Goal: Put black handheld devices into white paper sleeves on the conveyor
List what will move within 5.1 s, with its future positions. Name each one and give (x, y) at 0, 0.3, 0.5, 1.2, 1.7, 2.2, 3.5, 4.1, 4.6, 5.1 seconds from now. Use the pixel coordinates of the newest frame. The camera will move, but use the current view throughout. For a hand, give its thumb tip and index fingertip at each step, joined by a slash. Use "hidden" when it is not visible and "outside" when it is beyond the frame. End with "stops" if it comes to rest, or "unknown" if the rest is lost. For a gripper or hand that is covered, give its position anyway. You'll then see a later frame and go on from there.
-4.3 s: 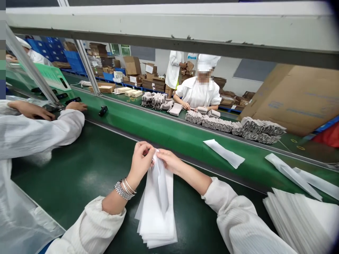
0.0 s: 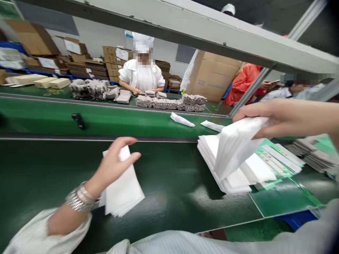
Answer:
stack of white paper sleeves: (237, 145) (167, 150) (132, 174) (115, 182) stops
black handheld device: (79, 121) (79, 121) (79, 121) (79, 121) (79, 121) (103, 119) hidden hidden hidden hidden
white paper sleeve: hidden hidden hidden hidden hidden (121, 179) (118, 131) (142, 119) stops
black handheld device: hidden outside outside outside outside outside outside outside outside (65, 123)
left hand: (139, 151)/(137, 142) (147, 201)/(160, 154) (127, 196)/(130, 170) (91, 196)/(98, 181) (111, 163)/(103, 153) (108, 148)/(106, 153) (95, 144)/(98, 146) (122, 156)/(124, 159) (123, 156)/(125, 159) (107, 152)/(103, 151)
right hand: (248, 130)/(239, 124) (161, 128)/(157, 121) (129, 143)/(125, 137) (121, 141)/(122, 140) (118, 136)/(116, 134) (115, 125)/(117, 117) (114, 115)/(114, 119) (125, 128)/(124, 129) (120, 137)/(120, 140) (103, 129)/(103, 126)

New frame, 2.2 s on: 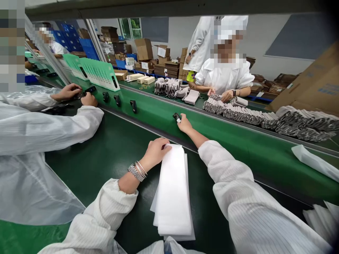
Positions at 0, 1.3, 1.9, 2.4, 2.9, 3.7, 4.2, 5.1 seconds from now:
white paper sleeve: (174, 187) (193, 140) (250, 146) stops
black handheld device: (133, 107) (133, 107) (133, 107) (133, 107) (157, 119) (181, 125) hidden hidden
white paper sleeve: hidden hidden hidden hidden (175, 193) (174, 189) (172, 183) hidden
black handheld device: (117, 100) (117, 100) (117, 100) (117, 100) (117, 100) (117, 100) (117, 100) (161, 117)
left hand: (170, 147)/(167, 151) (165, 142)/(165, 145) (184, 166)/(183, 169) (184, 167)/(184, 169) (168, 150)/(165, 148) (167, 146)/(168, 149) (164, 142)/(164, 145) (164, 146)/(167, 148)
right hand: (178, 123)/(181, 115) (189, 118)/(186, 121) (188, 130)/(186, 131) (180, 138)/(178, 140) (168, 124)/(169, 121) (179, 129)/(190, 111) (166, 141)/(163, 147) (165, 120)/(166, 113)

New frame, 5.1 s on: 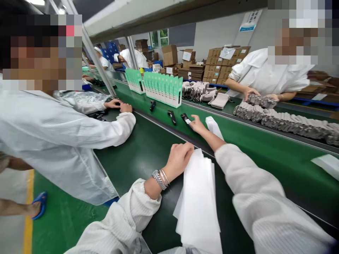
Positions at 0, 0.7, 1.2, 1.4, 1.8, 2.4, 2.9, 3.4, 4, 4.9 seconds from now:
black handheld device: (186, 120) (207, 134) hidden hidden hidden hidden hidden hidden hidden hidden
white paper sleeve: (200, 198) (203, 205) (219, 252) (242, 162) (315, 183) stops
black handheld device: (172, 117) (172, 117) (172, 117) (172, 117) (193, 126) (218, 128) (230, 144) hidden hidden hidden
white paper sleeve: hidden hidden hidden hidden (197, 187) (199, 194) (203, 202) (217, 158) (242, 146) (242, 146)
black handheld device: (153, 106) (153, 106) (153, 106) (153, 106) (153, 106) (153, 106) (153, 106) (153, 106) (188, 118) (217, 142)
left hand: (191, 151)/(194, 153) (201, 159)/(198, 157) (196, 145)/(194, 148) (195, 156)/(188, 152) (191, 152)/(190, 158) (196, 154)/(194, 155) (203, 157)/(202, 157) (190, 144)/(190, 146) (193, 153)/(192, 158) (204, 155)/(203, 155)
right hand: (190, 123)/(192, 116) (204, 142)/(214, 117) (197, 155)/(189, 154) (215, 123)/(212, 127) (191, 128)/(192, 122) (206, 124)/(215, 109) (207, 136)/(215, 114) (210, 129)/(204, 134) (184, 125)/(184, 120) (208, 141)/(212, 123)

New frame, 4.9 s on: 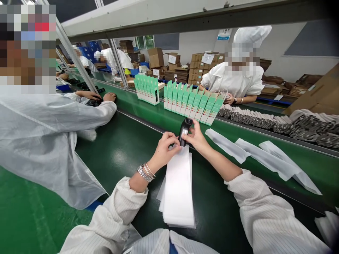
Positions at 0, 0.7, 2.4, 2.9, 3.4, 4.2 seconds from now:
white paper sleeve: (178, 183) (195, 131) hidden hidden hidden (330, 179)
left hand: (180, 146)/(179, 146) (164, 141)/(165, 142) (162, 150)/(162, 149) (161, 150)/(162, 149) (159, 149)/(160, 148) (164, 140)/(164, 142)
right hand: (182, 133)/(187, 119) (189, 116)/(189, 117) unknown

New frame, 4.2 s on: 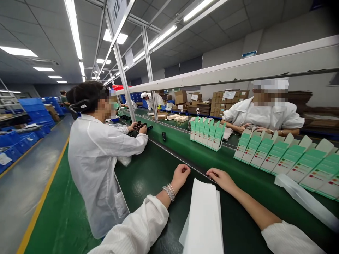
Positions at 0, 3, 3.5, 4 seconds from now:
right hand: (210, 173)/(207, 175) (213, 171)/(209, 172) (213, 171)/(209, 172) (206, 159)/(205, 156)

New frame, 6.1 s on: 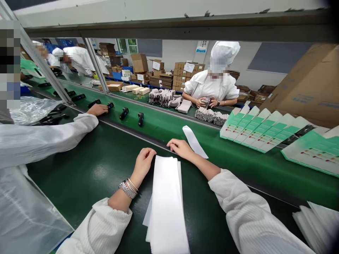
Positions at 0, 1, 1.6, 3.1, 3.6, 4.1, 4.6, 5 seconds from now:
black handheld device: (141, 119) (141, 119) (154, 126) hidden hidden hidden hidden hidden
white paper sleeve: hidden (168, 203) (171, 206) (181, 144) (214, 145) stops
black handheld device: (124, 114) (124, 114) (124, 114) (124, 114) (156, 125) (168, 133) (172, 136) (163, 145)
left hand: (154, 151)/(156, 154) (155, 152)/(156, 156) (163, 158)/(160, 160) (159, 155)/(157, 157) (161, 157)/(162, 162) (164, 159)/(161, 160) (165, 160)/(163, 161) (165, 161)/(163, 163)
right hand: (173, 144)/(168, 146) (171, 149)/(167, 151) (160, 135)/(159, 129) (179, 125)/(179, 130) (158, 130)/(158, 125) (170, 135)/(178, 119) (175, 136)/(189, 117) (165, 149)/(168, 130)

